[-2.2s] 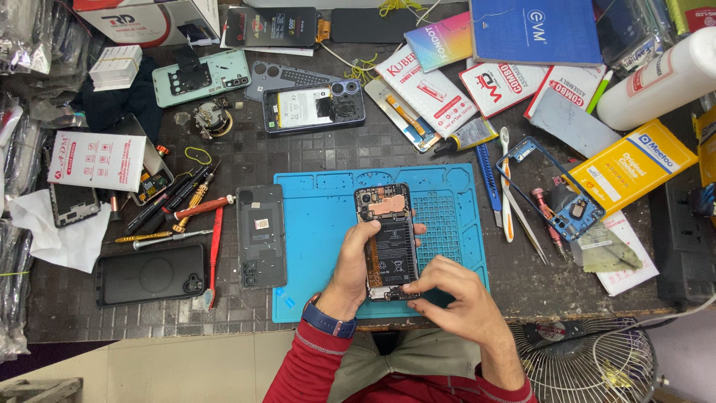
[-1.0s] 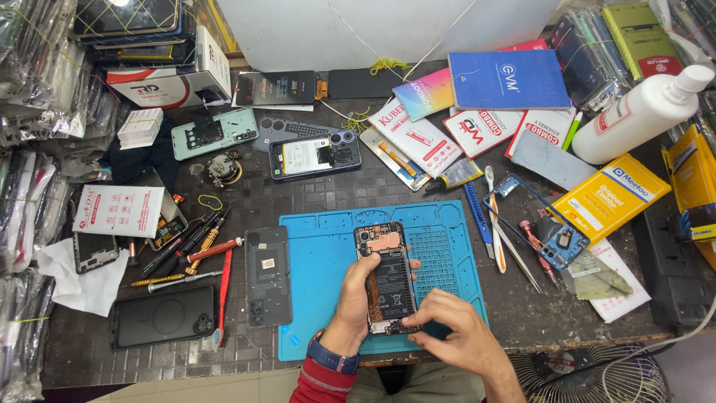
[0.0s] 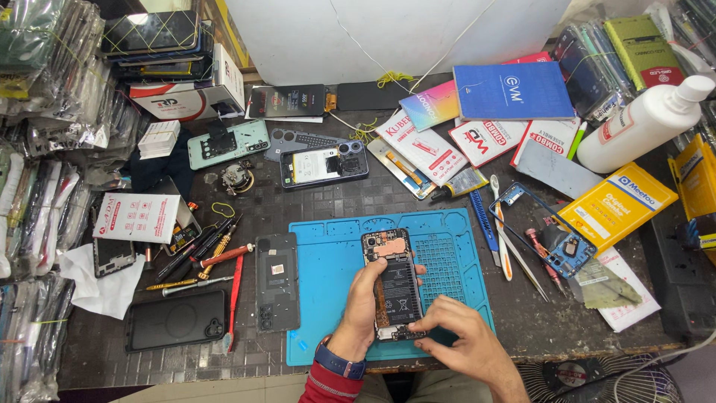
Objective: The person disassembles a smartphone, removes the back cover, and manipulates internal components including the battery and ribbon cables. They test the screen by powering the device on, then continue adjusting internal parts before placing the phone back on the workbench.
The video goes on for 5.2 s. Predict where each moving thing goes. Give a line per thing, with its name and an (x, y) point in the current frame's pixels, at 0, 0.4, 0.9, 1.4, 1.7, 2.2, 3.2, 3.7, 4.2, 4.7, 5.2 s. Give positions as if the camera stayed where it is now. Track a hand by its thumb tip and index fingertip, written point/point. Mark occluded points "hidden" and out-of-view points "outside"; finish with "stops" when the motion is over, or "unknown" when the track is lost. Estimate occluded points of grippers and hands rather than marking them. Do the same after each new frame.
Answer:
smartphone with back cover removed: (394, 284) (393, 285) (393, 286) (392, 285) (391, 288) (391, 288) (389, 287) (392, 282) (394, 282) (397, 280) (404, 265)
left hand: (380, 259)/(410, 255) (377, 258)/(409, 256) (380, 255)/(411, 258) (379, 258)/(408, 255) (385, 260)/(409, 261) (387, 260)/(407, 259) (384, 263)/(405, 259) (383, 265)/(404, 254) (389, 270)/(406, 249) (393, 278)/(403, 249) (412, 284)/(410, 264)
right hand: (418, 348)/(414, 329) (417, 349)/(414, 331) (420, 349)/(417, 331) (422, 348)/(416, 333) (423, 349)/(416, 334) (424, 350)/(417, 335) (423, 348)/(419, 335) (421, 342)/(420, 322) (425, 337)/(418, 318) (430, 327)/(424, 312) (454, 297)/(455, 270)

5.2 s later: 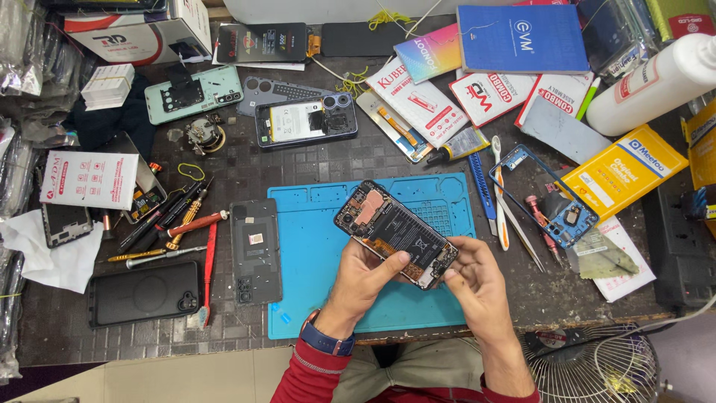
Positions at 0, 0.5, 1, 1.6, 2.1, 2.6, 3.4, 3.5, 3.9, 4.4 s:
smartphone with back cover removed: (396, 234) (403, 243) (405, 243) (401, 241) (404, 244) (388, 242) (386, 258) (389, 262) (396, 267) (396, 268)
left hand: (405, 255)/(403, 234) (416, 272)/(415, 248) (418, 274)/(417, 250) (403, 254)/(397, 228) (402, 250)/(401, 230) (387, 248)/(387, 226) (374, 253)/(407, 231) (374, 250)/(411, 238) (381, 258)/(412, 245) (384, 261)/(415, 240)
right hand: (448, 268)/(450, 240) (447, 267)/(449, 250) (451, 272)/(455, 256) (440, 289)/(447, 261) (435, 287)/(439, 277) (420, 302)/(431, 270) (425, 288)/(429, 259) (431, 279)/(432, 260) (426, 259)/(426, 251) (414, 251)/(417, 239)

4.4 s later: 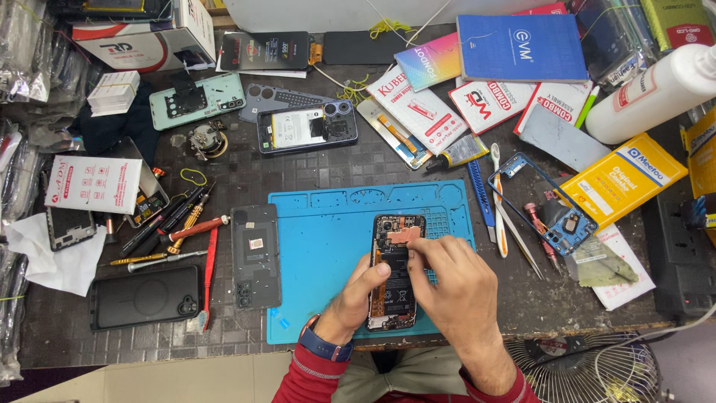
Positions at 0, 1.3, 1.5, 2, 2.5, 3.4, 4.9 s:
smartphone with back cover removed: (396, 272) (377, 257) (364, 253) (365, 275) (367, 284) (373, 292) (391, 256)
left hand: (384, 265)/(415, 244) (344, 247)/(389, 214) (312, 234)/(377, 212) (349, 235)/(369, 242) (350, 241)/(363, 261) (347, 274)/(363, 276) (368, 227)/(391, 228)
right hand: (414, 255)/(416, 244) (421, 284)/(432, 264) (390, 313)/(416, 273) (378, 327)/(389, 289) (387, 332)/(393, 297) (394, 334)/(397, 301) (411, 270)/(417, 246)

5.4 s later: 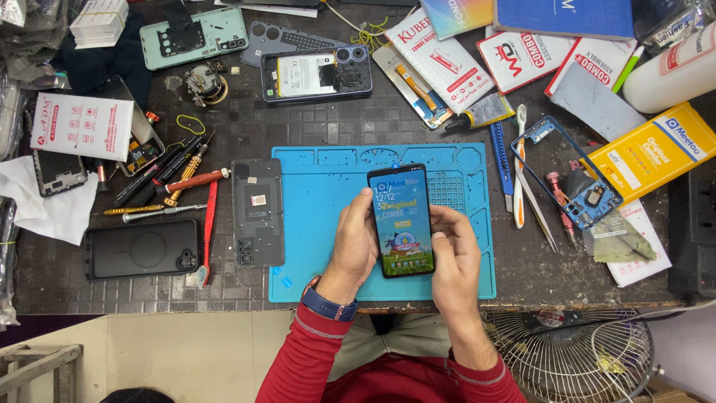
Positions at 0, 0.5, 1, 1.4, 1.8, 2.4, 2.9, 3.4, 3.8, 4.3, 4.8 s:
smartphone with back cover removed: (402, 221) (401, 219) (401, 219) (398, 220) (391, 211) (331, 180) (284, 173) (282, 177) (282, 175) (281, 174) (287, 174)
left hand: (364, 188)/(398, 189) (364, 186)/(400, 187) (365, 187)/(399, 189) (362, 188)/(396, 186) (347, 183)/(381, 175) (277, 191)/(310, 164) (219, 200)/(250, 161) (216, 203)/(244, 162) (213, 205)/(243, 162) (215, 204)/(242, 163) (220, 199)/(247, 157)
right hand: (436, 235)/(431, 211) (435, 241)/(437, 212) (439, 268)/(420, 230) (444, 255)/(444, 219) (441, 247)/(443, 223) (443, 242)/(438, 223) stops

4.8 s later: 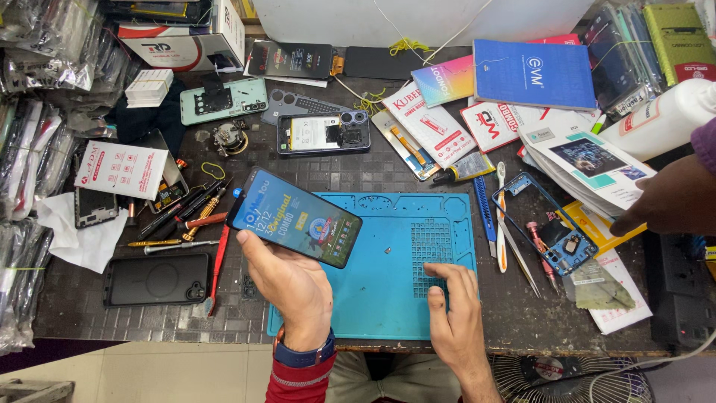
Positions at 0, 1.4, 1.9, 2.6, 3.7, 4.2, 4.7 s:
smartphone with back cover removed: (295, 217) (359, 277) (364, 278) (389, 249) (396, 247) stops
left hand: (237, 236)/(262, 202) (363, 228)/(361, 245) (365, 228)/(364, 245) (359, 213)/(385, 217) (364, 221)/(377, 222) stops
right hand: (433, 283)/(428, 267) (406, 318)/(408, 301) (412, 316)/(412, 302) (426, 296)/(417, 272) (424, 286)/(418, 269) stops

